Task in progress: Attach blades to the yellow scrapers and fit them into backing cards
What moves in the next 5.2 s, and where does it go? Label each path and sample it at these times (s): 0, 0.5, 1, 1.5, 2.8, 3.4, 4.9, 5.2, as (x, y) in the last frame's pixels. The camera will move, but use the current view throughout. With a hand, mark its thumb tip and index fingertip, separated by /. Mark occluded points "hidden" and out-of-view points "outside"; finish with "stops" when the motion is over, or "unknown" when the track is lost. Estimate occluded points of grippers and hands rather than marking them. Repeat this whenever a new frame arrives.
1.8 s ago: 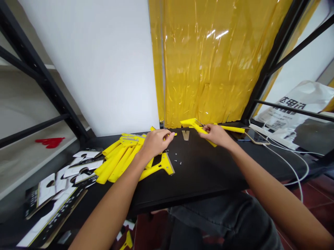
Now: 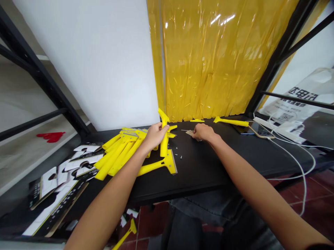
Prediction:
small screwdriver: (190, 131) (194, 116) (185, 119) (192, 115) (183, 121) (183, 124) (180, 123) (180, 124)
yellow scraper: (164, 133) (158, 134) (164, 139) (162, 139) (166, 137) (164, 137) stops
metal scraper blade: (190, 133) (186, 125) (181, 123) (180, 120) (177, 131) (174, 130) stops
left hand: (169, 126)/(166, 132) (165, 126)/(165, 127) (173, 132)/(174, 132) (172, 132)/(172, 134) (177, 133)/(170, 141) stops
right hand: (193, 138)/(194, 134) (185, 126)/(187, 127) (179, 122)/(183, 123) (179, 122)/(181, 123) (175, 130)/(178, 133) (177, 132)/(177, 134) stops

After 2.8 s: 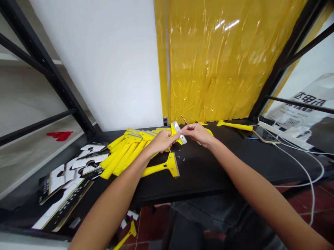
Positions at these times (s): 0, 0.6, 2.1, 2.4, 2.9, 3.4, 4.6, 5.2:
small screwdriver: (186, 123) (186, 126) (183, 125) (183, 126) (196, 122) (210, 126) (188, 121) (185, 124)
yellow scraper: (169, 139) (167, 138) (167, 138) (167, 138) (164, 136) (162, 133) (168, 138) (167, 138)
metal scraper blade: (180, 133) (177, 131) (176, 131) (176, 131) (171, 127) (169, 124) (176, 130) (174, 129)
yellow blade clamp plate: (209, 132) (209, 132) (209, 132) (209, 132) (208, 130) (207, 130) (176, 126) (177, 126)
left hand: (180, 134)/(172, 143) (178, 133)/(173, 141) (178, 133)/(172, 141) (178, 133)/(172, 142) (173, 129)/(168, 137) (171, 126)/(168, 134) (178, 131)/(171, 139) (178, 130)/(171, 138)
right hand: (178, 132)/(181, 134) (179, 134)/(180, 135) (179, 134)/(177, 134) (178, 134)/(178, 135) (190, 124)/(189, 129) (204, 131)/(210, 131) (182, 123)/(186, 130) (179, 129)/(180, 131)

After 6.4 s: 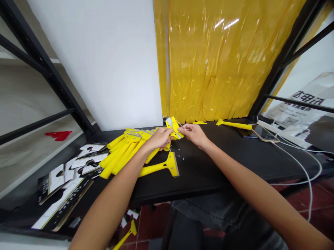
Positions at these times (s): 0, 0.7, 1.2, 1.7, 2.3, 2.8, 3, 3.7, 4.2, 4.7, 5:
small screwdriver: (183, 127) (184, 129) (183, 129) (192, 124) (180, 143) (192, 124) (191, 125) (187, 124) (183, 128) (187, 125) (188, 125)
yellow scraper: (166, 138) (167, 138) (167, 138) (161, 138) (160, 138) (167, 141) (168, 142) (169, 142) (170, 143) (174, 137) (175, 137)
metal scraper blade: (173, 128) (175, 127) (176, 127) (172, 122) (170, 121) (178, 125) (181, 128) (180, 130) (181, 133) (183, 130) (183, 130)
yellow blade clamp plate: (176, 127) (174, 129) (175, 129) (170, 125) (168, 124) (177, 129) (180, 131) (178, 132) (179, 135) (180, 132) (182, 133)
left hand: (175, 130)/(171, 138) (179, 130)/(172, 140) (177, 131)/(173, 140) (172, 124)/(169, 133) (169, 124)/(168, 129) (179, 131)/(177, 138) (181, 133)/(179, 143) (181, 134)/(178, 144) (179, 137)/(176, 144) (177, 134)/(178, 125) (175, 137)/(178, 128)
right hand: (177, 130)/(180, 133) (176, 133)/(181, 134) (175, 134)/(181, 134) (180, 129)/(179, 133) (178, 149)/(179, 150) (179, 127)/(179, 128) (179, 128)/(178, 128) (176, 130)/(179, 126) (176, 132)/(178, 135) (177, 130)/(181, 133) (178, 128)/(183, 133)

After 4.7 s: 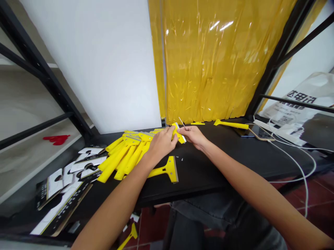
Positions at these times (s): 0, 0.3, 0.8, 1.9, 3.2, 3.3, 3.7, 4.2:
small screwdriver: (184, 126) (185, 126) (179, 146) (185, 126) (177, 127) (177, 126) (181, 127) (181, 125)
yellow scraper: (172, 138) (173, 138) (155, 128) (163, 143) (157, 140) stops
metal scraper blade: (181, 131) (181, 131) (162, 117) (170, 122) (160, 119) (160, 119) (163, 120) (164, 120)
yellow blade clamp plate: (178, 133) (179, 134) (159, 120) (169, 126) (159, 123) (159, 123) (162, 123) (162, 123)
left hand: (175, 135)/(176, 127) (173, 138)/(176, 129) (162, 123)/(163, 124) (177, 132)/(176, 135) (167, 126)/(165, 128) (167, 126)/(165, 128) (167, 127)/(165, 131) (167, 127)/(164, 131)
right hand: (175, 131)/(179, 135) (176, 129)/(181, 134) (180, 158)/(178, 156) (177, 129)/(178, 131) (179, 131)/(174, 126) (180, 131)/(174, 126) (180, 130)/(177, 125) (184, 124)/(182, 123)

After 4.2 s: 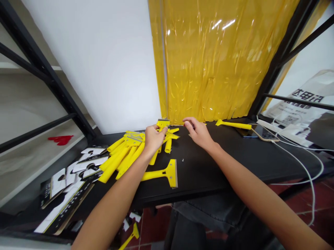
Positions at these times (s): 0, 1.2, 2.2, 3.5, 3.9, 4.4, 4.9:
small screwdriver: (181, 126) (181, 126) (180, 125) (180, 122) (174, 137) (218, 139) (230, 119)
yellow scraper: (159, 140) (157, 141) (157, 140) (160, 136) (165, 135) (212, 140) (214, 134)
metal scraper blade: (164, 120) (161, 121) (160, 120) (154, 118) (155, 119) (199, 128) (211, 133)
yellow blade clamp plate: (163, 124) (160, 125) (159, 124) (155, 121) (156, 123) (201, 131) (212, 135)
left hand: (167, 127)/(164, 132) (165, 129)/(163, 132) (165, 128)/(163, 132) (163, 122)/(162, 122) (165, 121)/(163, 120) (175, 137)/(173, 131) (170, 143)/(170, 140)
right hand: (184, 125)/(183, 123) (182, 127)/(183, 128) (182, 127)/(183, 128) (178, 129)/(180, 130) (169, 144)/(169, 143) (213, 141)/(217, 146) (229, 120)/(229, 123)

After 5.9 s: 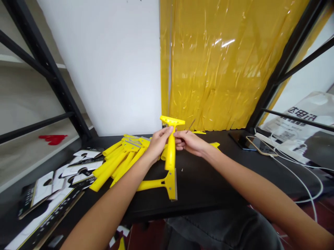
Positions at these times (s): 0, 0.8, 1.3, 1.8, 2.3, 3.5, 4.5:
small screwdriver: (189, 128) (193, 140) (192, 140) (192, 143) (196, 144) (190, 144) (182, 135)
yellow scraper: (171, 140) (159, 148) (158, 149) (165, 150) (165, 151) (164, 157) (159, 154)
metal scraper blade: (195, 148) (195, 148) (192, 146) (196, 150) (195, 151) (188, 148) (175, 135)
left hand: (174, 127)/(175, 132) (173, 139)/(167, 143) (173, 139)/(165, 144) (176, 145)/(171, 149) (179, 145)/(172, 150) (182, 148)/(177, 154) (173, 143)/(173, 144)
right hand: (172, 131)/(179, 139) (194, 150)/(198, 146) (192, 148)/(197, 143) (194, 148)/(195, 144) (200, 156)/(188, 144) (189, 155)/(182, 141) (179, 138)/(179, 140)

